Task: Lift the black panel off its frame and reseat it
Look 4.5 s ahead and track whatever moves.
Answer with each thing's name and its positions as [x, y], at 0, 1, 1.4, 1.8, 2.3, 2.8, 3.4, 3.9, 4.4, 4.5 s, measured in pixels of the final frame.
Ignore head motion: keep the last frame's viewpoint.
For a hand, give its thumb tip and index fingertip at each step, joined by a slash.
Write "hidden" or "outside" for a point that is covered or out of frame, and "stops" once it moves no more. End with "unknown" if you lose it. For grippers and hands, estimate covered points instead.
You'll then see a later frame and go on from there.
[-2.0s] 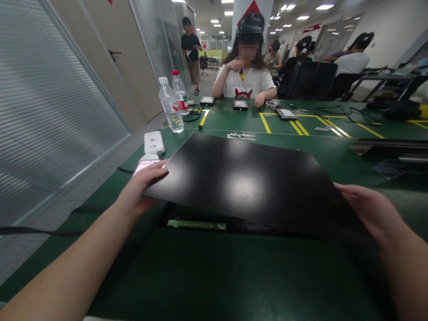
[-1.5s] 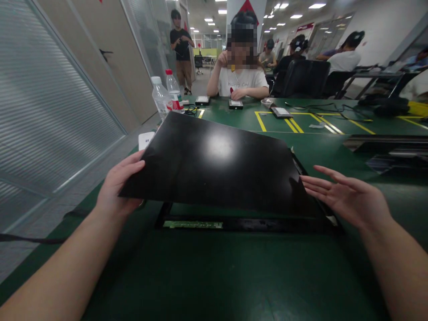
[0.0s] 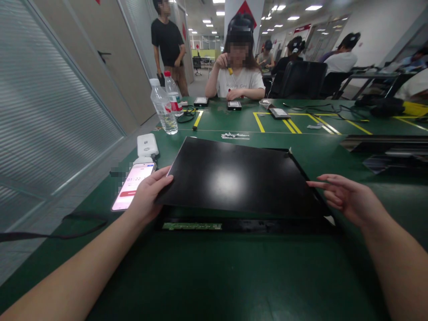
right hand: [323, 179]/[321, 179] [308, 183]/[310, 185] [305, 186]/[307, 188] [306, 188]/[308, 189] [308, 187]/[307, 188] [314, 187]/[310, 186] [313, 193]/[304, 186] stops

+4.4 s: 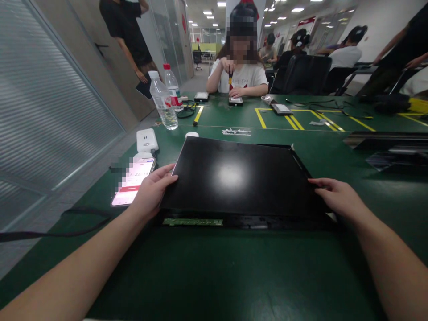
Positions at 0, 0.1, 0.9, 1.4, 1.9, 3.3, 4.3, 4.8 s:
left hand: [181, 178]/[181, 165] [181, 178]/[182, 165] [183, 181]/[182, 174] [182, 183]/[182, 176] [182, 183]/[184, 176] stops
right hand: [314, 190]/[305, 182] [314, 190]/[305, 183] [313, 190]/[305, 182] [313, 190]/[305, 182] [312, 188]/[303, 183] [303, 183]/[297, 181] [304, 184]/[298, 180] [307, 184]/[300, 179]

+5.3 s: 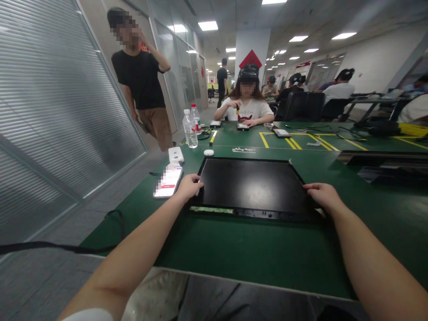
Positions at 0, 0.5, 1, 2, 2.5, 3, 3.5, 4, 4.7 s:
left hand: [203, 185]/[204, 182] [203, 184]/[205, 183] [203, 185]/[202, 175] [204, 205]/[212, 187] [206, 203]/[212, 186] [209, 194]/[210, 182] [197, 183]/[199, 176] [196, 184]/[199, 182] [198, 180]/[197, 173]

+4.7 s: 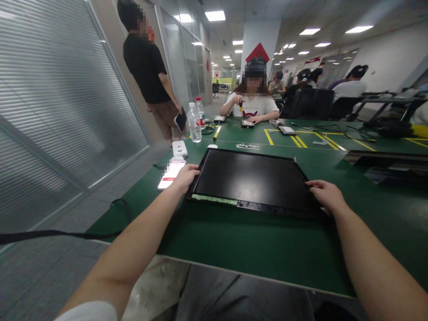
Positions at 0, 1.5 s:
left hand: [201, 174]/[201, 167] [209, 168]/[207, 158]

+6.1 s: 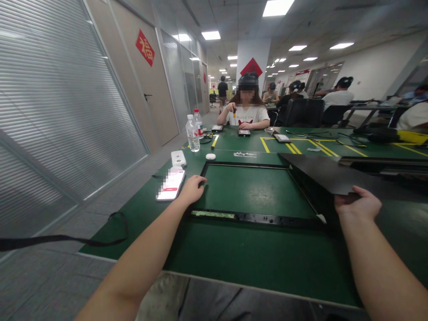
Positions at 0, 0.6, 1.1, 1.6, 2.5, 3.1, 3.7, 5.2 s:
black flat panel: [338, 175] [291, 165] [255, 176] [241, 176] [240, 180] [245, 184] [246, 184] [249, 185]
left hand: [201, 187]/[208, 183] [194, 167]/[202, 168] [192, 168]/[198, 162] [189, 167]/[192, 160] [196, 170]/[193, 164] [201, 173]/[198, 167] [203, 173]/[199, 167] [207, 179]/[204, 172]
right hand: [348, 187]/[358, 187] [338, 182]/[341, 175] [313, 182]/[311, 178] [304, 186]/[302, 180] unknown

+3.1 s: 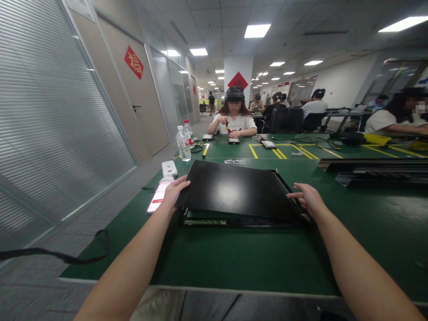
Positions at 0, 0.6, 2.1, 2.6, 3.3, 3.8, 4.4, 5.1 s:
left hand: [193, 182]/[189, 176] [195, 182]/[190, 176] [199, 187]/[196, 181] [200, 188]/[197, 182] [201, 189]/[196, 182] [201, 189]/[196, 182] [199, 184]/[196, 180] [198, 194]/[196, 188]
right hand: [292, 184]/[293, 185] [295, 184]/[295, 185] [292, 188]/[294, 191] [291, 189]/[293, 192] stops

